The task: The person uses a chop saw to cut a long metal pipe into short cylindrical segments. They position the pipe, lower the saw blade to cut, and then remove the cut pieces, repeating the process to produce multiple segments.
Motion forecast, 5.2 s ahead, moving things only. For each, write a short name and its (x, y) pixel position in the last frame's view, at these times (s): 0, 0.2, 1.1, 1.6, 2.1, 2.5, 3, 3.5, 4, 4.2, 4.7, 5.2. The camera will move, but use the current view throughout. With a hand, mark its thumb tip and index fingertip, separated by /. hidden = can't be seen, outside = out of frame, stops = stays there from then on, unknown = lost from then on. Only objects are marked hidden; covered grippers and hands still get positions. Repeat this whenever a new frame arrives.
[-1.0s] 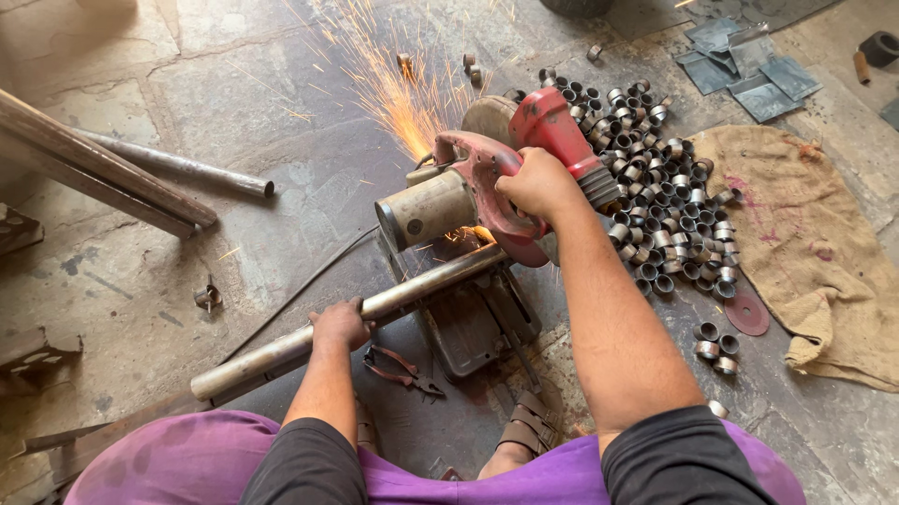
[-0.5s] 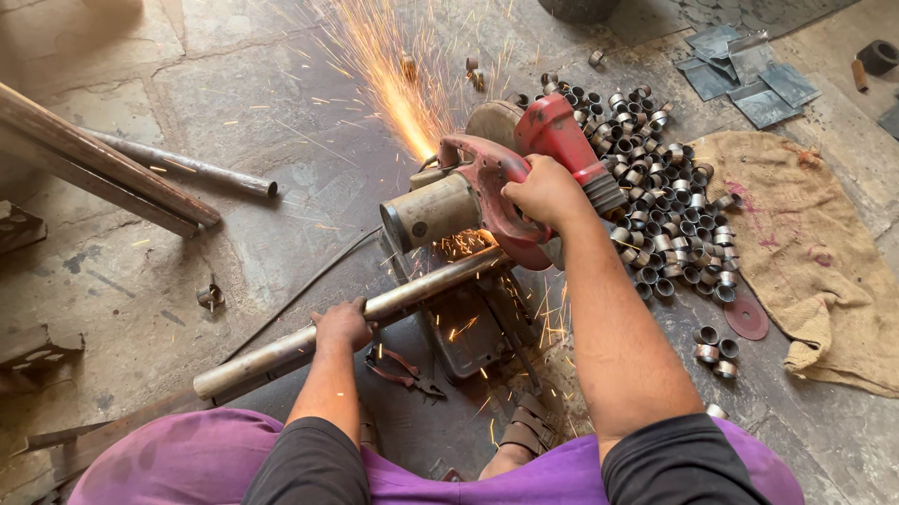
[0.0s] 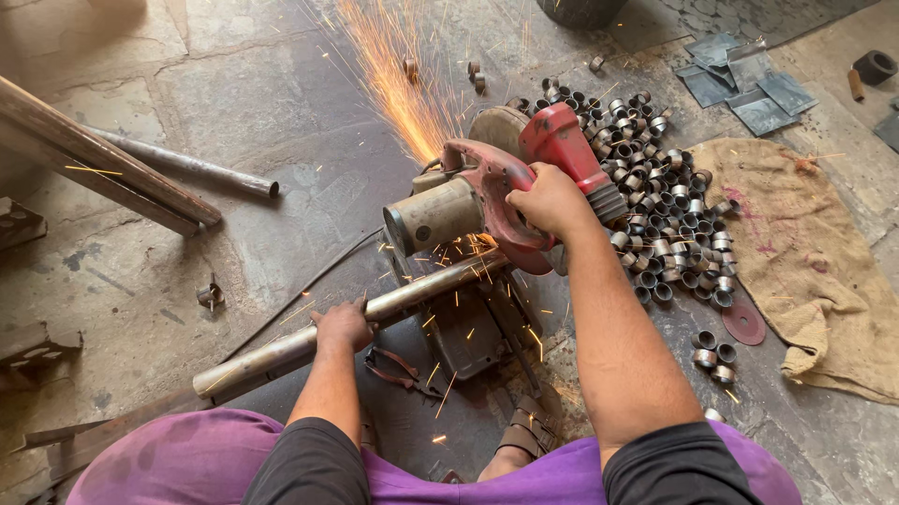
red chop saw: (500, 192) (501, 193) (505, 203) (504, 209) (507, 216) (507, 220) (509, 224) (508, 225) (506, 222) (502, 189) (487, 167) (490, 179)
right hand: (512, 199)/(519, 188) (513, 200)/(520, 191) (517, 215)/(526, 197) (519, 225)/(529, 206) (523, 236)/(534, 216) (525, 244)/(537, 224) (526, 250)/(540, 229) (528, 251)/(541, 231) (524, 246)/(533, 225) (513, 193)/(515, 183) (491, 158)/(497, 157) (498, 173)/(503, 172)

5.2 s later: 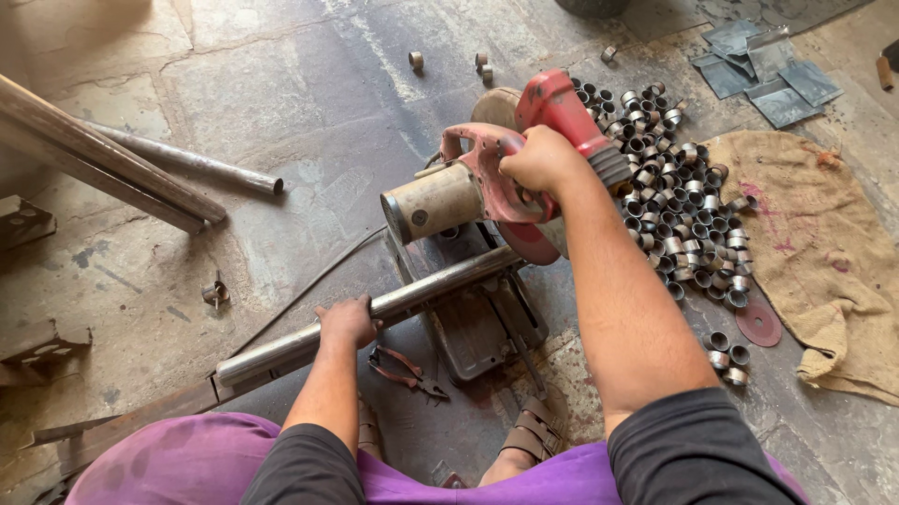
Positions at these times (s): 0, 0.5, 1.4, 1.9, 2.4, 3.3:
red chop saw: (499, 174) (503, 182) (504, 186) (505, 187) (506, 188) (506, 198)
right hand: (507, 168)/(512, 167) (512, 186)/(516, 175) (515, 189)/(522, 180) (516, 193)/(524, 186) (517, 197)/(525, 187) (518, 210)/(530, 194)

